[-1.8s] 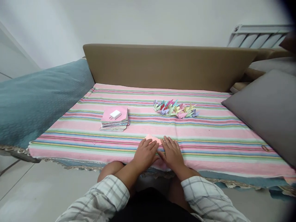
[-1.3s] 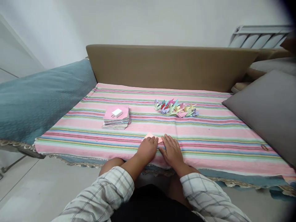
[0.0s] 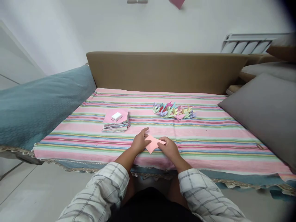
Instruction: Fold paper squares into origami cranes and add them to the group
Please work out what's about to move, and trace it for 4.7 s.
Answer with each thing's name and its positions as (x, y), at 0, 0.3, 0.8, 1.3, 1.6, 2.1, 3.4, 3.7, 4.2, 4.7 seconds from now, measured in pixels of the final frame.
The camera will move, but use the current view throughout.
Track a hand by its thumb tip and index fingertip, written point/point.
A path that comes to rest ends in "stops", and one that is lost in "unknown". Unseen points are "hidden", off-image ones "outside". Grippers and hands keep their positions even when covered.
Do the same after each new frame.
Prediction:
left hand: (149, 141)/(148, 128) (145, 140)/(147, 135) (142, 142)/(144, 139) (145, 145)/(146, 146) (148, 148)/(148, 146) (154, 154)/(151, 148) (154, 147)/(155, 145) (154, 147)/(151, 134) (155, 145)/(151, 132) (157, 147)/(154, 137)

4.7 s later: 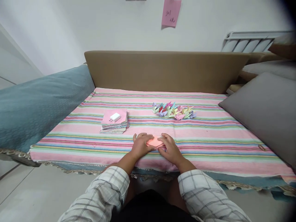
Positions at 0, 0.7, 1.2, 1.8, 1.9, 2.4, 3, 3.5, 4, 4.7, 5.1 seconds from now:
left hand: (156, 148)/(154, 138) (156, 148)/(153, 145) (148, 140)/(148, 138) (146, 141)/(146, 141) (144, 141)/(146, 141) (152, 144)/(154, 140) (152, 145)/(155, 141) (152, 145)/(156, 141) (152, 145)/(155, 144) (156, 159)/(157, 144) (156, 160)/(157, 144)
right hand: (160, 148)/(158, 139) (160, 145)/(157, 145) (157, 145)/(157, 146) (156, 144)/(157, 146) (156, 144)/(157, 146) (156, 145)/(157, 146) (160, 144)/(159, 143) (161, 141)/(159, 142) (163, 142)/(159, 142) (160, 150)/(158, 142) (161, 153)/(161, 145)

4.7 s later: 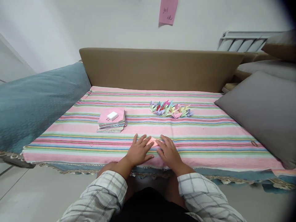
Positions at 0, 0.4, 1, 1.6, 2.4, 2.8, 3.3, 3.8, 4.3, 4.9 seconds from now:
left hand: (154, 157)/(155, 143) (153, 158)/(154, 143) (153, 158)/(154, 143) (151, 158)/(151, 143) (151, 160)/(152, 143) (152, 162)/(152, 145) (151, 160)/(153, 145) (151, 161)/(152, 147) (149, 162)/(149, 147) (156, 159)/(156, 142)
right hand: (158, 148)/(156, 140) (159, 152)/(158, 143) (153, 150)/(154, 140) (150, 155)/(152, 142) (150, 155)/(152, 142) (153, 156)/(156, 142) (150, 154)/(152, 139) (150, 156)/(153, 142) (153, 156)/(156, 142) (154, 154)/(156, 142)

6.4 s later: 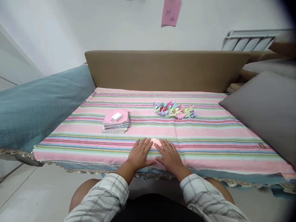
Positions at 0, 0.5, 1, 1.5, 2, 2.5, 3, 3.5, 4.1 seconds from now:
left hand: (155, 164)/(154, 143) (151, 164)/(151, 145) (153, 149)/(154, 145) (152, 149)/(153, 146) (152, 149)/(153, 146) (152, 147)/(151, 148) (152, 145)/(151, 148) (149, 145)/(152, 144) (150, 146)/(155, 146)
right hand: (156, 158)/(155, 144) (160, 156)/(161, 144) (160, 156)/(161, 144) (160, 147)/(158, 146) (158, 147)/(157, 147) (159, 146)/(159, 148) (157, 145)/(160, 147) (157, 145)/(159, 145) (157, 145)/(159, 145)

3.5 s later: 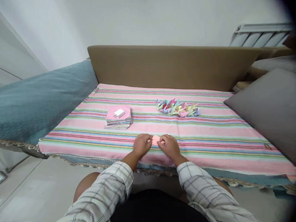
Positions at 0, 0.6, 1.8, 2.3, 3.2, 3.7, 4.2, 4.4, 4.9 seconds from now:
left hand: (151, 141)/(153, 141) (152, 143)/(156, 143) (154, 156)/(161, 148) (156, 154)/(159, 143) (155, 150)/(157, 144) (149, 148)/(156, 145) (151, 149)/(157, 142) (155, 148)/(155, 146) (152, 144)/(155, 143)
right hand: (159, 141)/(161, 142) (159, 142)/(160, 142) (161, 143)/(158, 141) (162, 142)/(159, 140) (163, 144)/(159, 143) (161, 147)/(158, 144) (161, 146)/(158, 143) stops

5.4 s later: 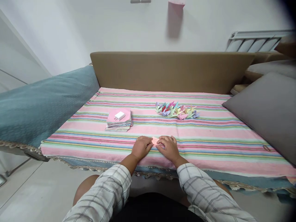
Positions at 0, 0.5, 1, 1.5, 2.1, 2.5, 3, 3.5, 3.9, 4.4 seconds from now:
left hand: (152, 144)/(153, 146) (152, 143)/(153, 144) (149, 142)/(154, 142) (151, 145)/(155, 144) (151, 145)/(155, 144) (147, 145)/(151, 144) (157, 154)/(157, 140) (157, 154)/(156, 141) (157, 154)/(156, 141) (151, 145)/(155, 141)
right hand: (157, 145)/(157, 144) (157, 142)/(159, 145) (158, 142)/(159, 145) (159, 142)/(158, 141) (155, 148)/(152, 140) (154, 147)/(152, 141) (156, 146)/(152, 140) (162, 147)/(159, 141) (158, 152)/(155, 143) (159, 149)/(155, 143)

